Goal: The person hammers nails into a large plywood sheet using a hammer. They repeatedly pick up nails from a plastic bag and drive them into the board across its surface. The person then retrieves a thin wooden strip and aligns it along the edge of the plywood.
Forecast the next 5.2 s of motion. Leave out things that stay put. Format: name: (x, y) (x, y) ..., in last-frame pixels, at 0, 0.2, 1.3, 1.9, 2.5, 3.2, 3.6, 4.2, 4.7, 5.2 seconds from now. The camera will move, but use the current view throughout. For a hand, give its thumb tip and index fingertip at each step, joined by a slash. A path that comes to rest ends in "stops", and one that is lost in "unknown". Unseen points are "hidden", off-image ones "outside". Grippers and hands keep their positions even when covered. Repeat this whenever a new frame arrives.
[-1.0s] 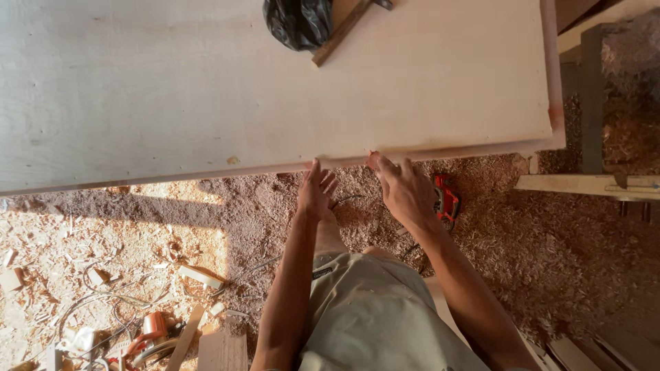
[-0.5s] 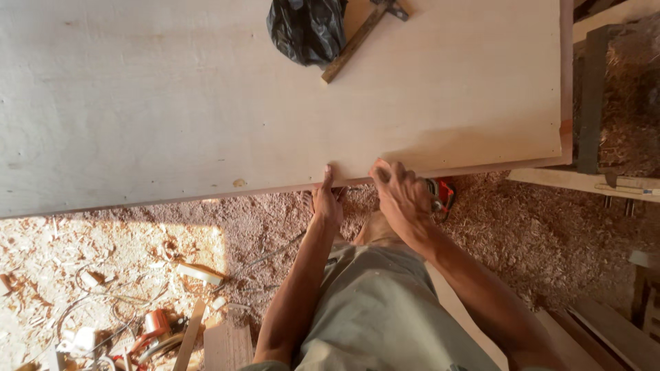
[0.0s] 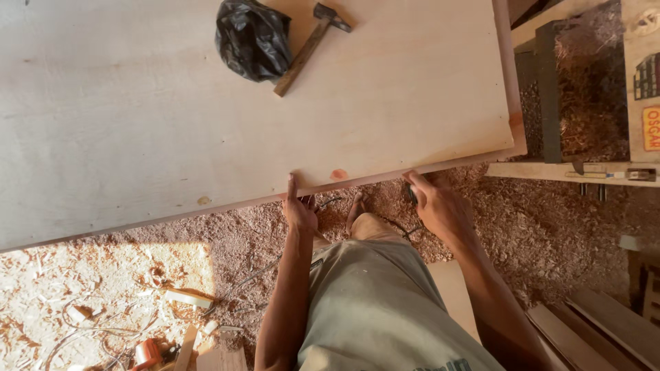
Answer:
small putty knife with orange filler: (425, 192) (415, 179) (467, 172) (527, 158) (543, 148) (548, 126) (546, 127) (532, 101) (531, 89) (534, 39)
left hand: (292, 179)/(302, 179) (298, 178)/(308, 179) (299, 178)/(311, 183) (301, 185)/(313, 184) (309, 182)/(319, 177) (313, 186)/(316, 181) (310, 188)/(313, 184) (312, 187)/(318, 184) (309, 186)/(309, 182) (314, 179)/(314, 177)
right hand: (410, 186)/(403, 174) (406, 178)/(399, 166) (461, 169)/(455, 158) (520, 160)/(515, 164) (544, 145)/(536, 144) (538, 129)/(541, 133) (544, 123)/(535, 127) (540, 92)/(521, 95) (525, 78)/(524, 89) (529, 43)/(519, 31)

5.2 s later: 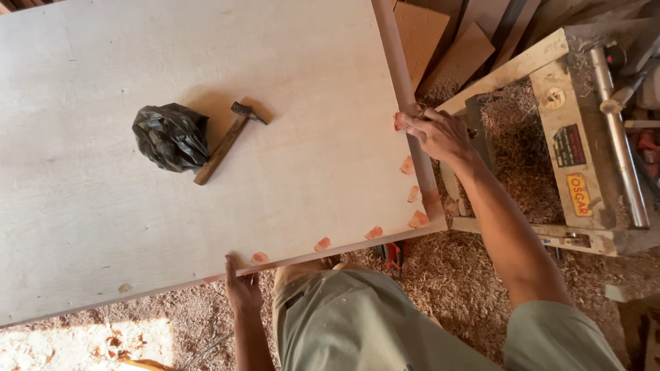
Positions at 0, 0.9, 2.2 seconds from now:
small putty knife with orange filler: (418, 124) (408, 117) (382, 57)
left hand: (226, 261)/(235, 254) (219, 261)/(230, 256) (216, 264)/(220, 259)
right hand: (413, 127)/(404, 117) (398, 120)/(401, 126) (381, 67)/(386, 72)

